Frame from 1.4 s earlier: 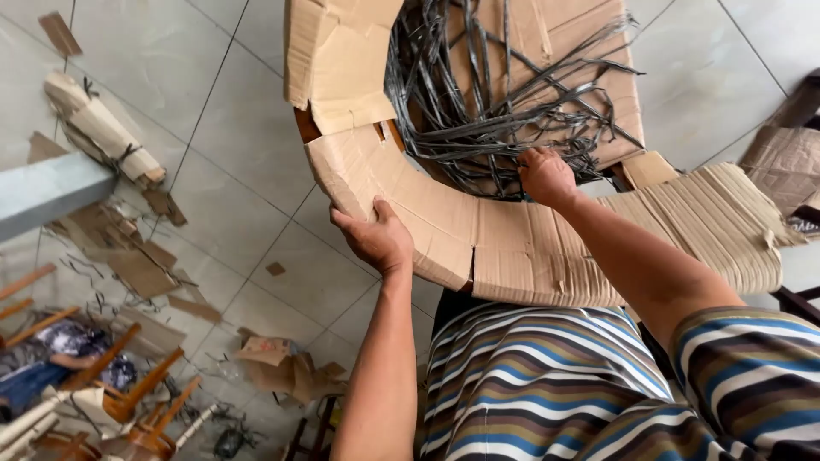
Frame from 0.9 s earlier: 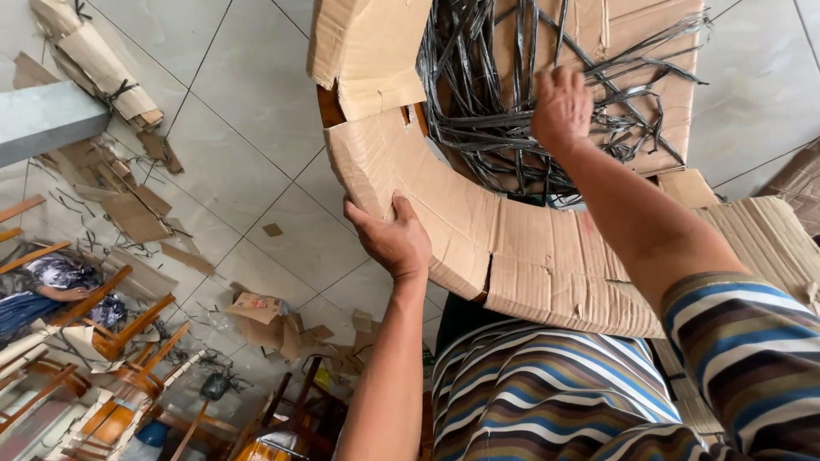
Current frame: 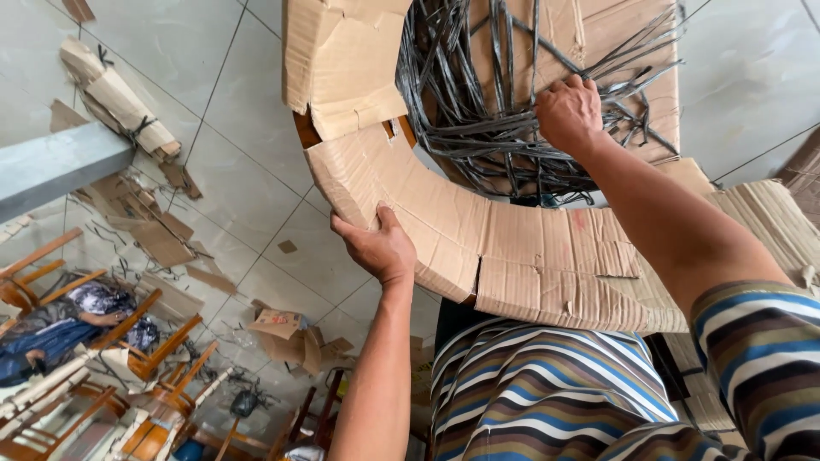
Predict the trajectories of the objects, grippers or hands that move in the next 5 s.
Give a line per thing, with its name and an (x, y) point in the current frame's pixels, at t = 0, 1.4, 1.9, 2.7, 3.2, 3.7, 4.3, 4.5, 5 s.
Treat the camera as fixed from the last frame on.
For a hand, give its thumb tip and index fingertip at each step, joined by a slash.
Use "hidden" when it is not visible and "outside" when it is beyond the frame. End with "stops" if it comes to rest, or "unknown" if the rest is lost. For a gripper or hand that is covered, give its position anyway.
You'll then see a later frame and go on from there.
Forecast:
dark gray plastic tie string: (564, 109) (644, 372) (622, 424) (617, 389) (634, 305) (635, 199) (698, 176) (735, 212) (749, 368)
left hand: (379, 207)/(338, 211) (586, 392)/(549, 386) (584, 357)/(552, 359) (633, 370)/(608, 362) (616, 236)/(609, 228) (655, 210)/(632, 207) (728, 132)/(725, 136) (794, 159)/(782, 168) (761, 335)/(750, 336)
right hand: (537, 107)/(541, 108) (682, 378)/(667, 365) (654, 407)/(648, 404) (624, 406)/(606, 393) (623, 311)/(617, 303) (605, 248)/(595, 249) (667, 281)/(652, 285) (697, 300)/(680, 306) (760, 397)/(730, 384)

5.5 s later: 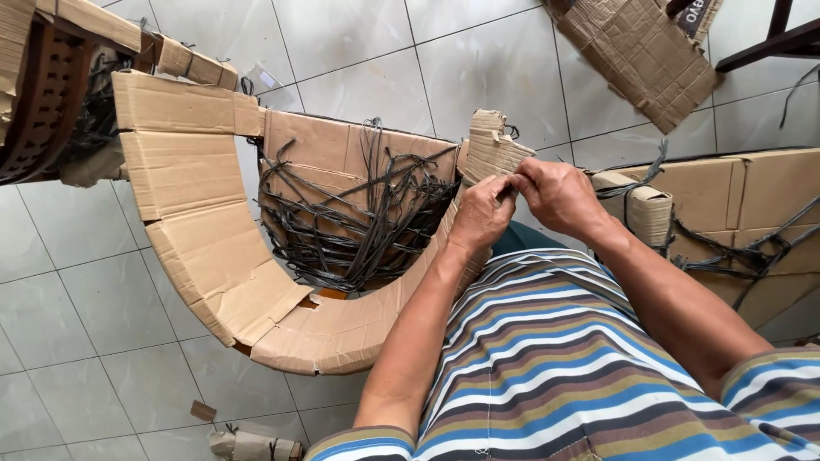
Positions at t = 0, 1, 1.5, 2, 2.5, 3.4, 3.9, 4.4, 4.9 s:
dark gray plastic tie string: (507, 190) (530, 176) (521, 179) (503, 178) (503, 178) (505, 179) (512, 182) (520, 170) (509, 166)
left hand: (513, 191)/(521, 185) (518, 172)/(513, 184) (514, 178)/(502, 190) (501, 161)/(498, 179) (499, 158)/(498, 150) (497, 186)/(493, 189) (495, 179)/(499, 188) (522, 180)/(523, 176) (518, 175)/(516, 176)
right hand: (514, 174)/(520, 182) (566, 165)/(559, 153) (533, 191)/(525, 160) (505, 188)/(504, 172) (507, 186)/(508, 187) (511, 177)/(509, 176) (554, 182)/(552, 187) (532, 150)/(533, 158) (519, 171)/(507, 169)

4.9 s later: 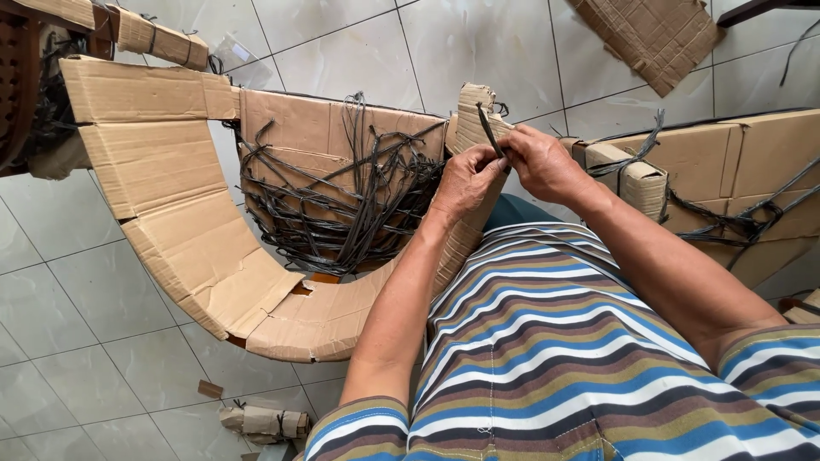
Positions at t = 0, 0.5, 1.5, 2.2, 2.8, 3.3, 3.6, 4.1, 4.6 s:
dark gray plastic tie string: (497, 149) (492, 148) (487, 152) (495, 157) (493, 158) (495, 161) stops
left hand: (507, 158)/(505, 158) (497, 149)/(497, 152) (490, 164)/(478, 140) (489, 161)/(489, 157) (494, 167)/(491, 162) (485, 167)/(484, 168) (479, 178)/(476, 174) (435, 235)/(427, 225) (356, 307)/(350, 309)
right hand: (507, 154)/(496, 152) (505, 156)/(500, 153) (496, 153)/(491, 149) (502, 160)/(500, 164) (498, 161)/(497, 161) (508, 152)/(511, 152) (518, 149)/(521, 155) (534, 140)/(528, 134) (442, 189)/(442, 187)

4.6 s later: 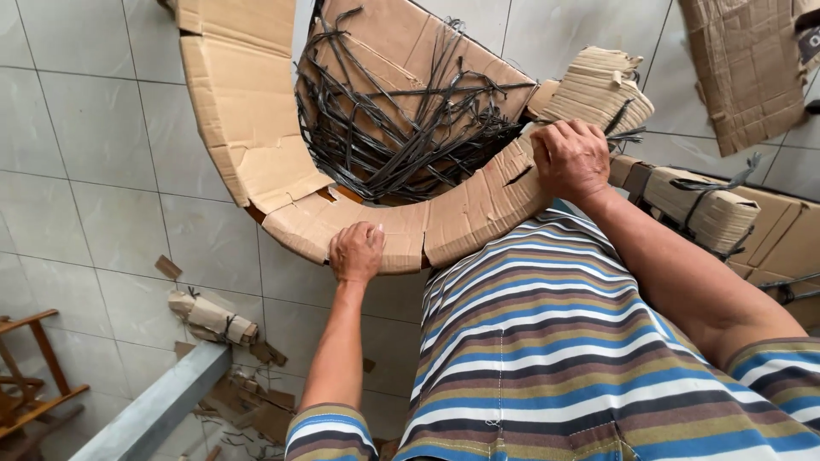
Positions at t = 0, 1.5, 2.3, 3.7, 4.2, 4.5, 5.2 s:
dark gray plastic tie string: hidden hidden (410, 126) (446, 157) (498, 237) (547, 269) (463, 261)
left hand: (381, 230)/(374, 230) (370, 230)/(364, 234) (363, 227)/(356, 228) (377, 226)/(371, 217) (413, 245)/(412, 256) (384, 219)/(380, 234) (467, 257)/(458, 264)
right hand: (535, 139)/(537, 137) (533, 146)/(537, 143) (409, 145)/(397, 139) (452, 173)/(437, 174) (555, 205)/(535, 210) (640, 261)/(620, 262) (467, 263)/(458, 249)

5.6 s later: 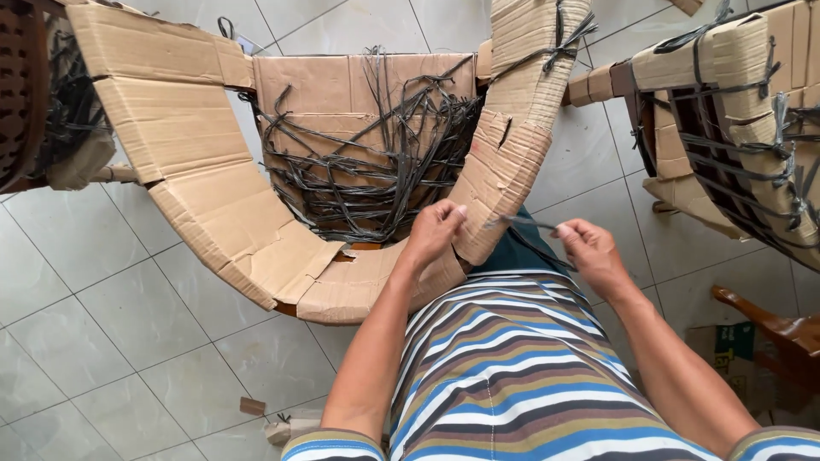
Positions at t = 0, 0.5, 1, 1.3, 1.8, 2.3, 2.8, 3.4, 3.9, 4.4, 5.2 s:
dark gray plastic tie string: (525, 223) (468, 170) (479, 158) (455, 152) (457, 142) (544, 181) (537, 188) (540, 181) (522, 172) (519, 166) (514, 180)
left hand: (467, 210)/(466, 222) (466, 169)/(461, 169) (472, 150)/(481, 162) (449, 141)/(456, 138) (380, 128)/(392, 130) (501, 160)/(506, 159) (537, 189)/(545, 187) (526, 170)/(517, 181) (520, 171)/(516, 175) (522, 153)/(512, 170) (516, 192)/(511, 177)
right hand: (562, 226)/(553, 232) (550, 189)/(548, 193) (533, 197)/(534, 204) (530, 193)/(531, 201) (564, 179)/(558, 195) (570, 193)/(566, 201) (548, 182)/(548, 181) (580, 176)/(572, 192) (566, 192)/(569, 164) (529, 179)/(531, 168) (523, 179)/(513, 183)

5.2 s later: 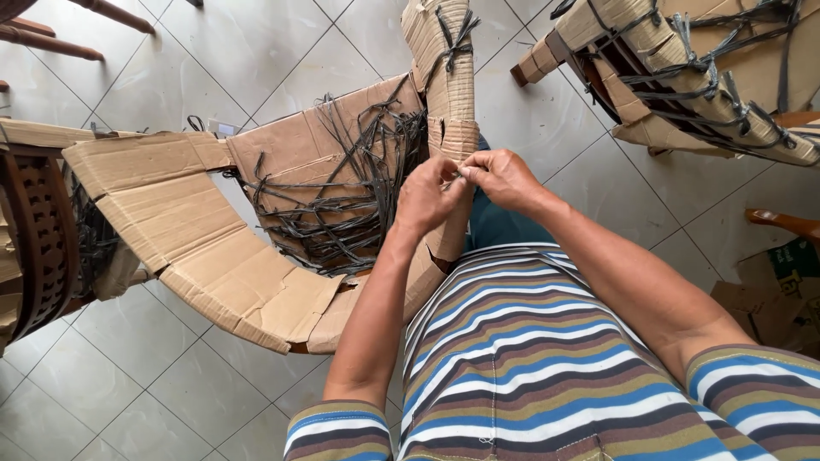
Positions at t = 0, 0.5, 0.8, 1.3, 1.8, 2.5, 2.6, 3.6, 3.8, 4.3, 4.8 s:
dark gray plastic tie string: (459, 173) (464, 168) (470, 168) (488, 158) (471, 152) (460, 152) (460, 150) (471, 151) (467, 155) (462, 154) (464, 161)
left hand: (464, 183)/(456, 171) (452, 174)/(443, 181) (448, 170)/(446, 182) (482, 168)/(481, 157) (482, 166)/(482, 164) (467, 155)/(464, 164) (467, 148)/(467, 157) (468, 160)/(454, 141) (465, 168)/(453, 142) (462, 166)/(457, 137) (459, 163)/(463, 162)
right hand: (465, 170)/(459, 175) (482, 155)/(477, 161) (520, 164)/(517, 171) (525, 142)/(527, 155) (474, 144)/(458, 142) (473, 157)/(471, 159) (476, 150)/(472, 159) (476, 156)/(478, 153) (475, 151)/(469, 148) (470, 159)/(464, 157) (474, 164)/(470, 169)

